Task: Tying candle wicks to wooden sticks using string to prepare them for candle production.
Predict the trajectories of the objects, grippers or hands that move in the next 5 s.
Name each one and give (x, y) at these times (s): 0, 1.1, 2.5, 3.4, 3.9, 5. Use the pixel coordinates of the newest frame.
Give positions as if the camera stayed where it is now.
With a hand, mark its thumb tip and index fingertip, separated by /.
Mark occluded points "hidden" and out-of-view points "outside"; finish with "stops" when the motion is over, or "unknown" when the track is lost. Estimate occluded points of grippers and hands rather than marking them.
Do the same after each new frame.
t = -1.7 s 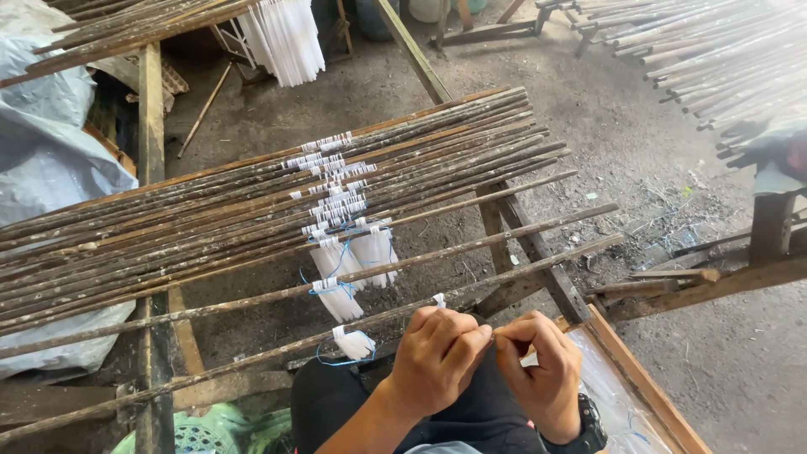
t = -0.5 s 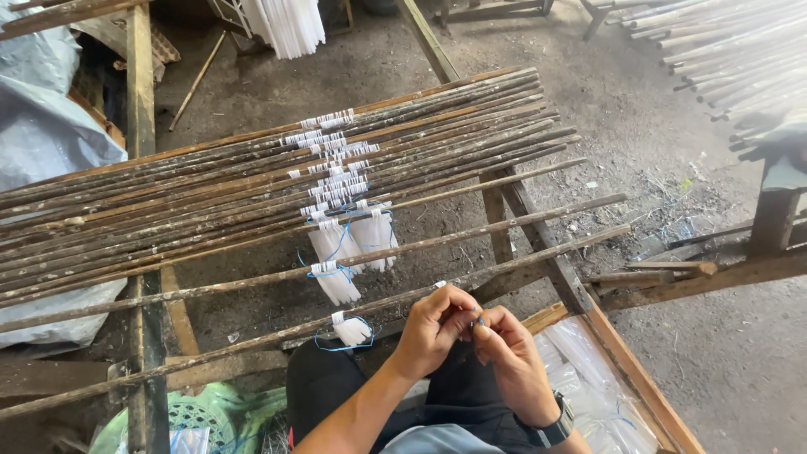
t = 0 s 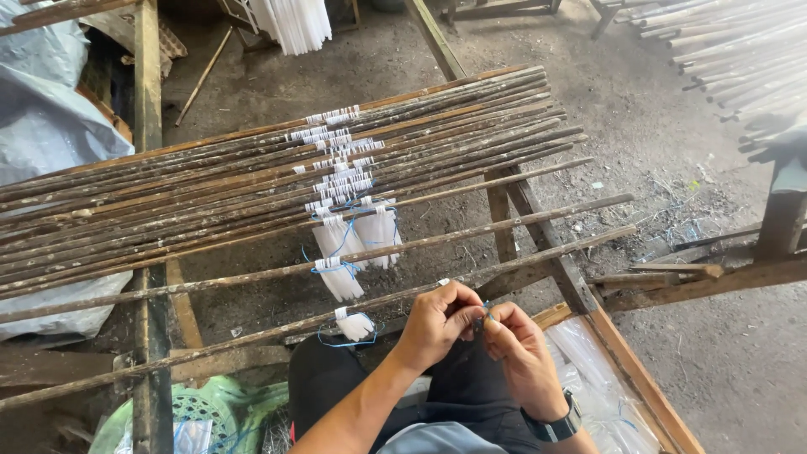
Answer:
blue string: (483, 315) (477, 308) (492, 321) (480, 299) (448, 315) (354, 357)
left hand: (485, 309)/(478, 310) (473, 300)/(470, 311) (482, 331)/(485, 311) (455, 302)/(453, 302) (441, 323)/(434, 328) (306, 295)/(296, 311)
right hand: (491, 322)/(491, 329) (482, 311)/(481, 303) (517, 323)/(511, 330) (468, 301)/(460, 302) (457, 315)/(449, 315) (365, 398)/(345, 377)

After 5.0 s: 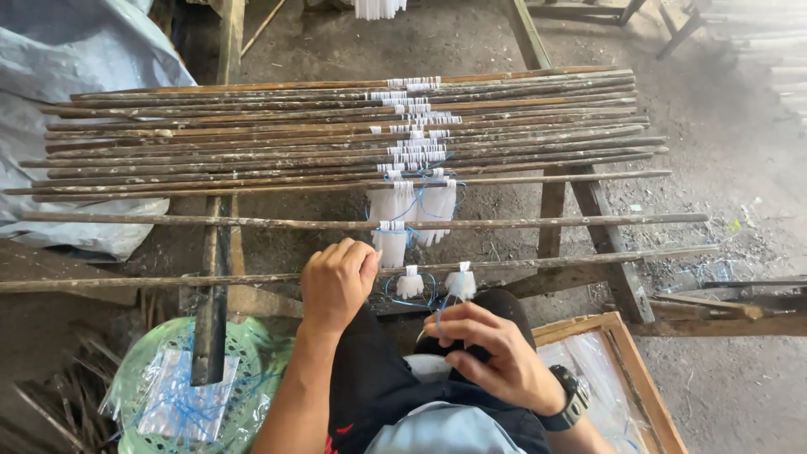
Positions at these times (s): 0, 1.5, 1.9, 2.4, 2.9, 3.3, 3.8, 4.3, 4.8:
wooden stick with two candle bundles: (376, 272) (376, 272) (408, 201) (432, 191) (433, 197) (432, 193) (429, 187) (399, 200) (399, 200)
wooden stick with one candle bundle: (372, 226) (372, 226) (400, 199) (420, 191) (422, 195) (423, 190) (408, 191) (393, 192) (393, 192)
thin wooden stick with tied candles: (378, 185) (378, 185) (395, 185) (406, 192) (411, 198) (413, 192) (407, 189) (401, 186) (395, 182)
wooden stick with loose white candles: hidden hidden hidden hidden hidden (406, 131) (454, 155) (421, 259) (409, 255)
blue string: (441, 313) (468, 277) hidden hidden hidden hidden hidden hidden hidden
left hand: (377, 251)/(365, 264) (391, 258)/(370, 226) (394, 219)/(375, 193) (375, 169)/(366, 160) (378, 173)/(364, 165) (375, 146)/(355, 139) (412, 165)/(381, 135) (406, 266)/(391, 257) (403, 264)/(384, 255)
right hand: (454, 352)/(430, 331) (489, 251)/(505, 210) (490, 184)/(509, 153) (506, 169)/(511, 157) (507, 171)/(508, 166) (491, 186)/(507, 166) (493, 187)/(508, 155) (543, 261)/(530, 240) (440, 273)/(446, 262)

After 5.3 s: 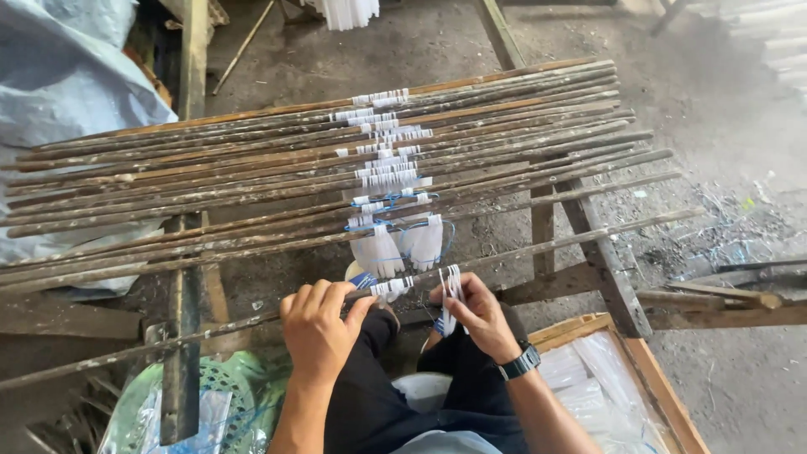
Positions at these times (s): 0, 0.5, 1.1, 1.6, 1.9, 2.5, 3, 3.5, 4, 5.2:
right hand: (446, 300)/(446, 291) (451, 303)/(442, 293) (444, 307)/(443, 298) (478, 290)/(480, 281) (413, 290)/(418, 280) (418, 306)/(413, 301) (430, 290)/(432, 285) (421, 287)/(432, 291) (413, 292)/(426, 297) (430, 276)/(427, 273)

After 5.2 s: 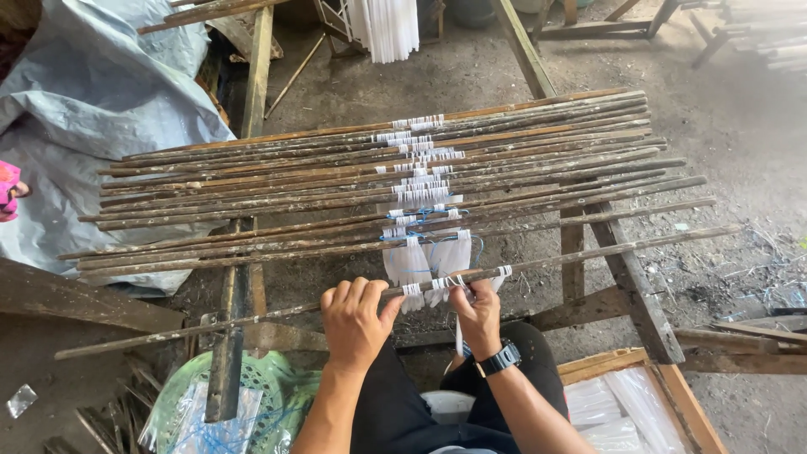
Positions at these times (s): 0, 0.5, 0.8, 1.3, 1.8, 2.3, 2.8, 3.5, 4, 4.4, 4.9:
right hand: (456, 286)/(453, 284) (445, 293)/(458, 302) (446, 295)/(460, 301) (451, 285)/(450, 307) (447, 299)/(459, 303) (451, 294)/(463, 303) (451, 298)/(461, 305) (468, 306)/(458, 300) (463, 311)/(460, 293) (443, 301)/(452, 306) (476, 288)/(469, 288)

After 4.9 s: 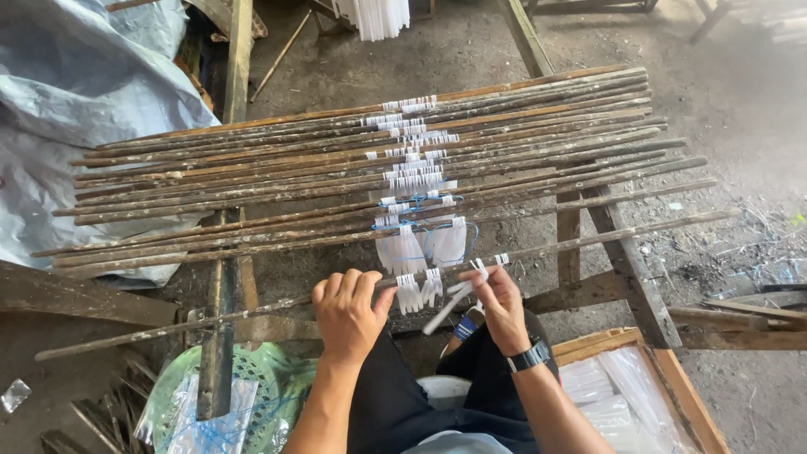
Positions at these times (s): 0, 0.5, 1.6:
right hand: (471, 276)/(464, 276) (468, 309)/(457, 295) (470, 319)/(457, 297)

